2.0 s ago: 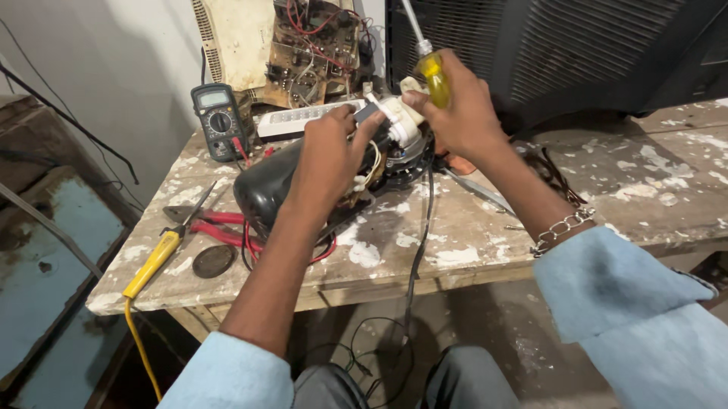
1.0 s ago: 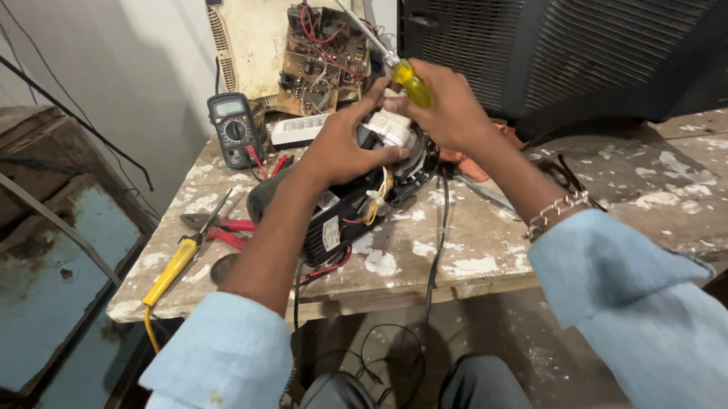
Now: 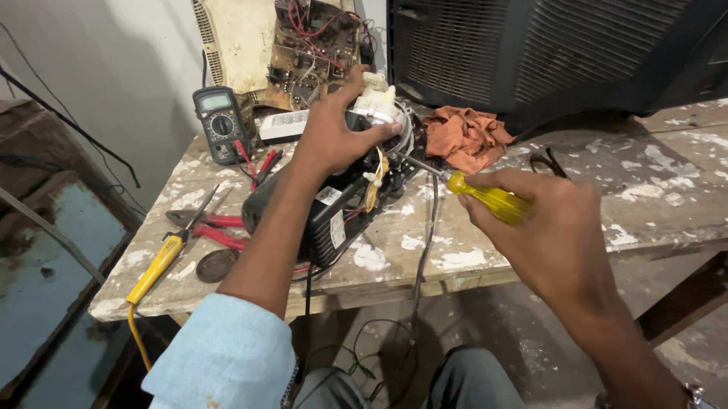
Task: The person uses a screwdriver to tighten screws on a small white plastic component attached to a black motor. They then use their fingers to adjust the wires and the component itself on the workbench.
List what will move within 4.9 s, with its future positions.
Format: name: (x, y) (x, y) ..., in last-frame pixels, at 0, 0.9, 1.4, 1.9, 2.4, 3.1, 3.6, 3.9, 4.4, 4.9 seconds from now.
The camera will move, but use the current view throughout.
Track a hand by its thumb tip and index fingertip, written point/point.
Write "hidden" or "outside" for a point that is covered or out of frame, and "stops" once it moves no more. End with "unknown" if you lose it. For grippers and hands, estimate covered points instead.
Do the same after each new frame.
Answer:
yellow-handled screwdriver: (458, 183) (451, 180) (434, 139) (412, 120) (393, 121) (397, 137) (386, 109) (406, 127) (398, 134) (389, 142)
left hand: (396, 131)/(360, 66) (403, 131)/(368, 67) (407, 136)/(370, 67) (397, 138)/(374, 69) (399, 137)/(375, 71) (398, 136)/(380, 74) (393, 136)/(378, 82) (398, 138)/(371, 70) (392, 140)/(382, 96) (395, 137)/(382, 100)
right hand: (466, 200)/(470, 177) (459, 196)/(463, 170) (451, 141)/(463, 112) (417, 103)/(435, 66) (403, 124)/(404, 74) (408, 142)/(358, 84) (405, 135)/(359, 98) (409, 106)/(413, 67) (369, 122)/(365, 58) (386, 129)/(376, 88)

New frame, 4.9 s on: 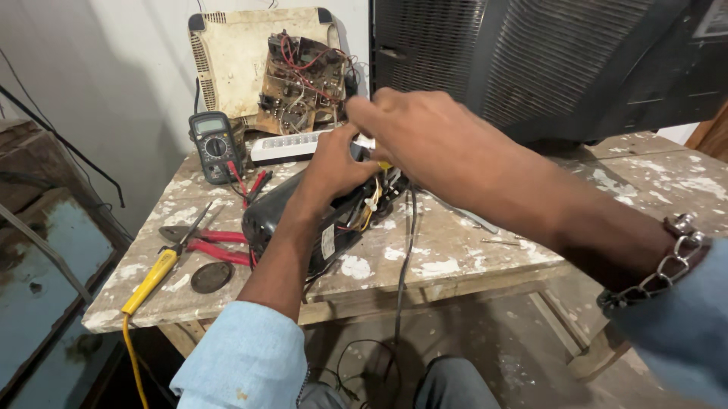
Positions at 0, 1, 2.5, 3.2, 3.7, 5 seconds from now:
yellow-handled screwdriver: (384, 166) hidden hidden (402, 139) (367, 150) (411, 187)
left hand: (384, 161)/(372, 129) (390, 165)/(370, 110) (392, 164)/(365, 104) (384, 163)/(359, 103) (387, 160)/(373, 127) (400, 174)/(383, 116)
right hand: (382, 155)/(374, 122) (391, 151)/(380, 102) (411, 156)/(411, 149) (391, 114)/(417, 69) (383, 154)/(369, 112) (411, 200)/(438, 189)

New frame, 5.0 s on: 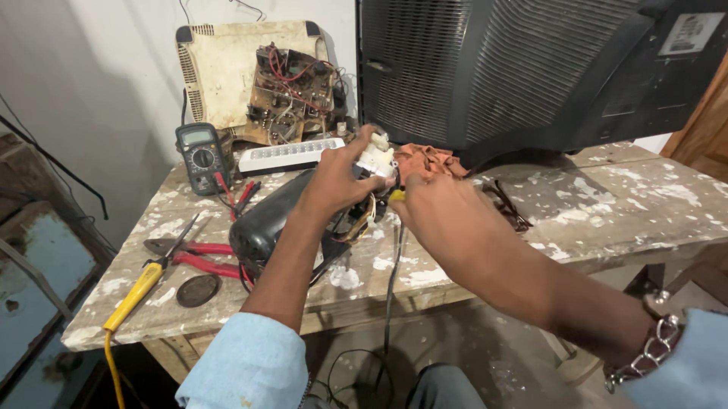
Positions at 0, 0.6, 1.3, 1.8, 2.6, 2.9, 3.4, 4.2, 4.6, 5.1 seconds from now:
yellow-handled screwdriver: (397, 197) (410, 204) (409, 197) (408, 192) (413, 208) (424, 216) (414, 198) hidden hidden (407, 195)
left hand: (387, 183)/(370, 127) (386, 181)/(373, 124) (391, 186)/(375, 125) (392, 178)/(373, 128) (368, 148)/(362, 155) (368, 147)/(360, 157) (362, 151)/(360, 156) (363, 154)/(366, 150) (362, 154)/(359, 159) (361, 153)/(361, 157)
right hand: (397, 209)/(424, 198) (420, 234)/(391, 185) (418, 233)/(409, 206) (393, 200)/(413, 175) (432, 216)/(418, 204) (441, 248)/(424, 223) (403, 203)/(430, 206) (438, 212)/(414, 206) (408, 226)/(403, 194) (406, 204)/(415, 158)

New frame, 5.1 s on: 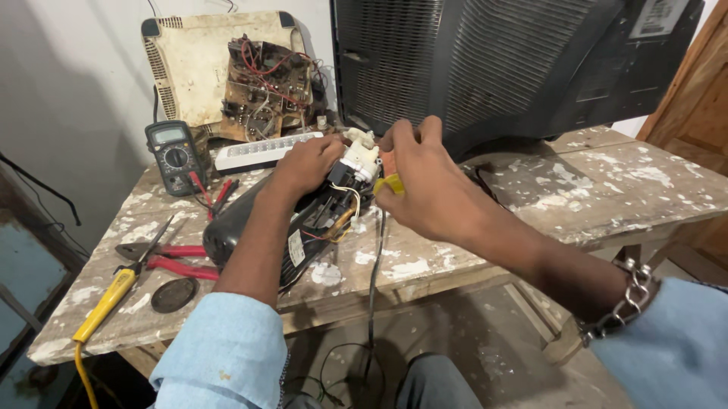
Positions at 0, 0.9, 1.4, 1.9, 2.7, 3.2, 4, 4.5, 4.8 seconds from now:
yellow-handled screwdriver: (384, 185) (381, 195) (379, 201) (388, 184) (383, 185) (380, 186) (382, 185) (384, 185) hidden
right hand: (384, 194)/(391, 147) (395, 196)/(394, 196) (383, 215)/(369, 187) (377, 164)/(404, 185) (373, 206)/(361, 177) (375, 171)/(405, 162) (377, 204)/(371, 193) (383, 174)/(389, 166) (384, 189)/(370, 173)

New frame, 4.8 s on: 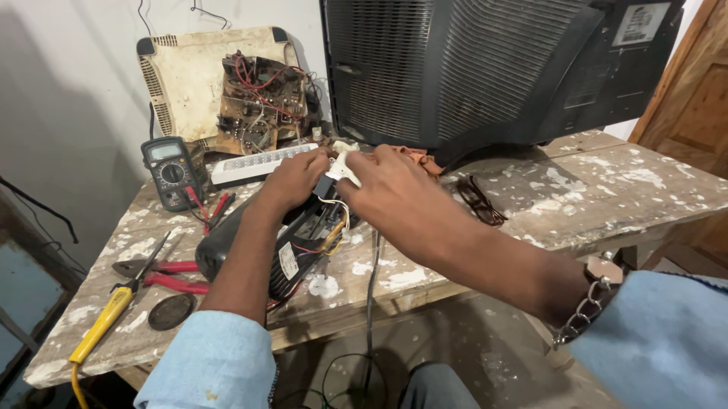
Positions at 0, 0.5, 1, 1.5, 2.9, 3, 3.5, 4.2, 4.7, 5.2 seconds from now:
right hand: (373, 199)/(359, 184) (370, 191)/(378, 184) (356, 208)/(387, 188) (378, 207)/(361, 191) (371, 216)/(353, 191) (372, 210)/(359, 184) (364, 184)/(382, 185) (389, 230)/(392, 227) (362, 211)/(354, 185) (377, 181)/(388, 173)

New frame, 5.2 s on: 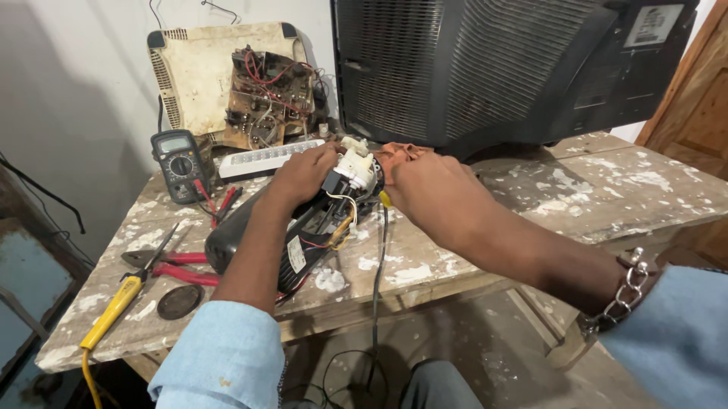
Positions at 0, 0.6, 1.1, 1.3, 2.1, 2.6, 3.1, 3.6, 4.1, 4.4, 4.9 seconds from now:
yellow-handled screwdriver: (384, 199) (381, 194) (377, 189) hidden hidden hidden hidden (384, 185) (378, 186) (373, 195) hidden
right hand: (385, 177)/(395, 169) (383, 211)/(386, 202) (370, 201)/(378, 159) (369, 199)/(398, 184) (383, 200)/(353, 177) (395, 188)/(387, 173) (375, 209)/(354, 187) (380, 194)/(386, 175) (354, 188)/(388, 195) (386, 200)/(384, 194) (387, 210)/(373, 186)

